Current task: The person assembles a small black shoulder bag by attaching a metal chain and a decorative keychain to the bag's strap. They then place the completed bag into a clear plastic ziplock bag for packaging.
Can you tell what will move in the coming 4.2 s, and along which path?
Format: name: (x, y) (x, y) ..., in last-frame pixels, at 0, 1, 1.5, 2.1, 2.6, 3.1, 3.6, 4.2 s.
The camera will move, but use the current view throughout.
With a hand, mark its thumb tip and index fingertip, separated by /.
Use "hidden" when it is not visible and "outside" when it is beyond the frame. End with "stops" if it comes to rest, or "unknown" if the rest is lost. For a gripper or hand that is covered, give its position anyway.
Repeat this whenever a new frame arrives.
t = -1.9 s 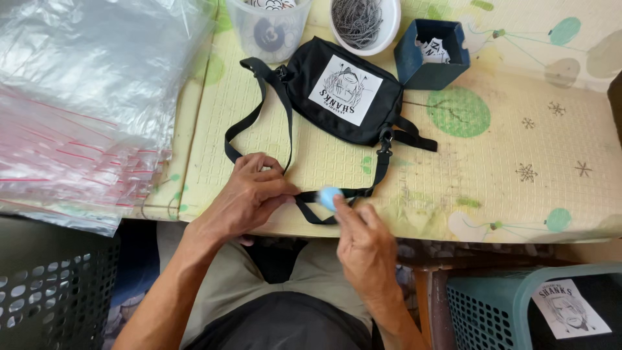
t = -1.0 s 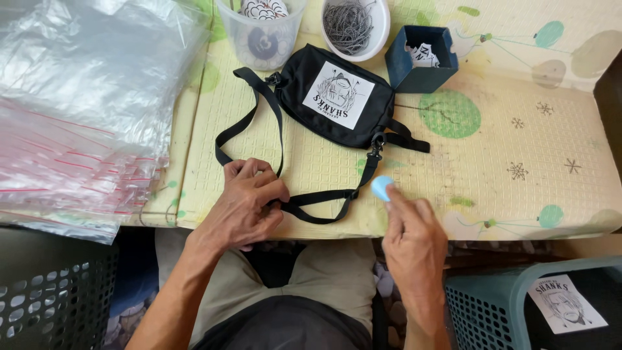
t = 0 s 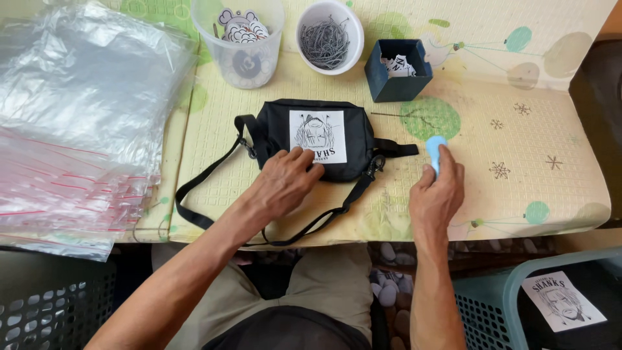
black shoulder bag with white printed patch: (316, 139) (307, 163) (307, 163) (301, 159) stops
small light blue brush: (437, 156) (423, 150) (424, 151) (420, 167) (428, 167) stops
white bowl of metal chains: (329, 38) (326, 38) (326, 54) (325, 61) stops
left hand: (307, 175)/(311, 176) (326, 96)/(320, 100) (313, 92)/(317, 92) (319, 202)/(307, 185) (313, 191)/(306, 187) (288, 170)/(285, 177) (293, 165)/(290, 174) (284, 165)/(280, 168)
right hand: (429, 166)/(439, 147) (427, 161)/(426, 146) (428, 161)/(427, 152) (415, 159)/(426, 152) (366, 173)/(374, 162) (389, 143)/(386, 139) (314, 205)/(312, 188) (321, 302)/(302, 262)

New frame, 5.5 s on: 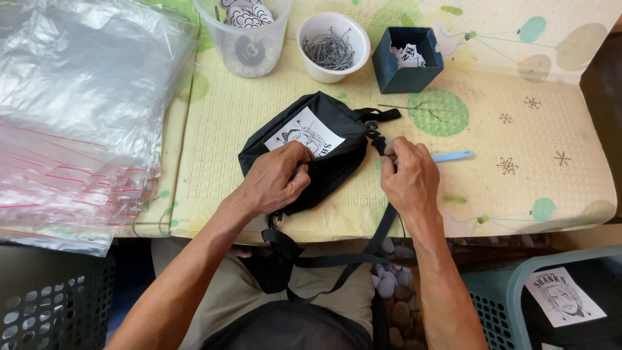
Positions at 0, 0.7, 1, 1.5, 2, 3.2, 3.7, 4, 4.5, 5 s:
left hand: (306, 167)/(304, 163) (308, 169)/(305, 169) (309, 169)/(305, 168) (310, 170)/(306, 168) (311, 173)/(308, 171) (311, 176)/(308, 175) stops
right hand: (384, 160)/(389, 157) (351, 165)/(357, 150) (341, 193)/(346, 185) (350, 162)/(352, 163) (357, 155)/(353, 154) (349, 179)/(349, 167) (345, 172)/(350, 162) (357, 156)/(365, 155) (345, 178)/(362, 158) (361, 155)/(358, 152)

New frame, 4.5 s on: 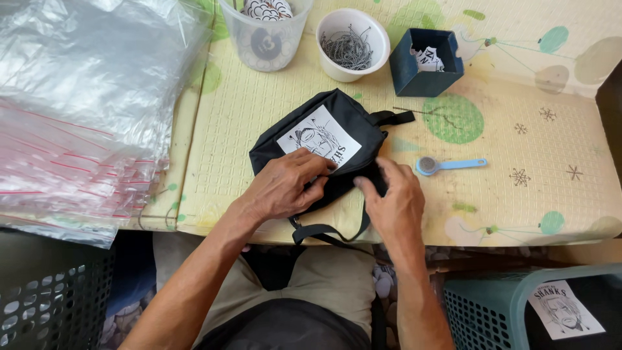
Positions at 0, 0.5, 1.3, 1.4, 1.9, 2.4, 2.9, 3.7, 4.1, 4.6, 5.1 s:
left hand: (326, 180)/(321, 177) (325, 181)/(320, 179) (337, 183)/(333, 178) (336, 184)/(333, 178) (336, 183)/(333, 180) (336, 180)/(332, 176) (334, 180)/(332, 177) (338, 181)/(331, 180) (345, 178)/(340, 174) (341, 181)/(341, 175) (338, 188)/(339, 174)
right hand: (357, 181)/(376, 162) (375, 158)/(372, 155) (363, 162)/(361, 156) (370, 166)/(375, 161) (378, 159)/(381, 157) (371, 144)/(379, 151) (371, 161)/(369, 156) (382, 145)/(384, 145) (372, 164)/(380, 155) (330, 217)/(327, 210) (380, 216)/(368, 226)

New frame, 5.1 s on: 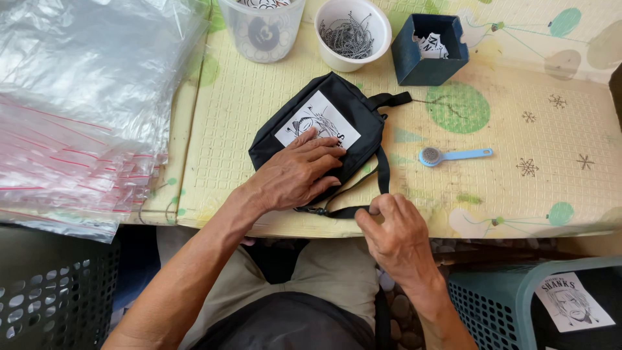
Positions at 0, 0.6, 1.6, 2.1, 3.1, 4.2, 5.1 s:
left hand: (337, 181)/(339, 167) (343, 189)/(334, 173) (332, 174)/(327, 172) (332, 174)/(327, 173) (329, 165)/(323, 170) (328, 162)/(322, 170) (324, 154)/(321, 169)
right hand: (380, 209)/(368, 220) (384, 164)/(392, 162) (382, 138)/(378, 135) (375, 147)/(373, 152) (302, 207)/(308, 203) (296, 195)/(307, 193) (294, 195)/(293, 198)

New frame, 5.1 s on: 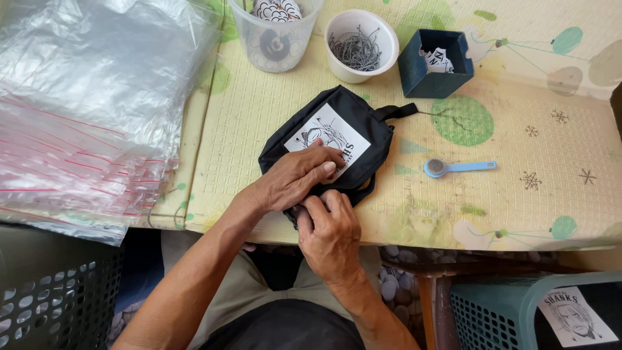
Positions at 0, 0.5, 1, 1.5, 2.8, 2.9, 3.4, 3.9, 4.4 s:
left hand: (334, 164)/(330, 178) (344, 173)/(334, 178) (347, 199)/(331, 195) (341, 199)/(328, 197) (368, 175)/(367, 173) (368, 175)/(363, 171) (367, 173)/(364, 168) stops
right hand: (303, 203)/(302, 206) (325, 209)/(330, 214) (372, 186)/(379, 190) (393, 159)/(403, 163) (395, 155)/(403, 168) (393, 154)/(403, 164) (396, 161)/(398, 159) (390, 164)/(399, 156) (393, 155)/(394, 149)

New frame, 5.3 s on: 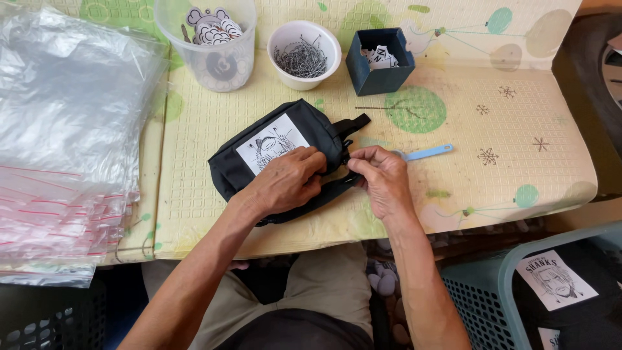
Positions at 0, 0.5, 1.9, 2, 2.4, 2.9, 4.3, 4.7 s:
black shoulder bag with white printed patch: (277, 157) (275, 162) (275, 167) (277, 167) (276, 166) (276, 160) (298, 165) (299, 162)
left hand: (317, 179)/(318, 175) (316, 183)/(317, 180) (308, 182)/(292, 142) (310, 182)/(293, 142) (305, 181)/(294, 133) (320, 196)/(307, 137) (287, 158)/(266, 114) (297, 155)/(265, 118)
right hand: (350, 162)/(354, 156) (342, 161)/(346, 152) (336, 157)/(332, 143) (313, 159)/(307, 133) (334, 145)/(325, 126) (351, 147)/(336, 134) (292, 165)/(311, 134) (292, 161)/(309, 133)

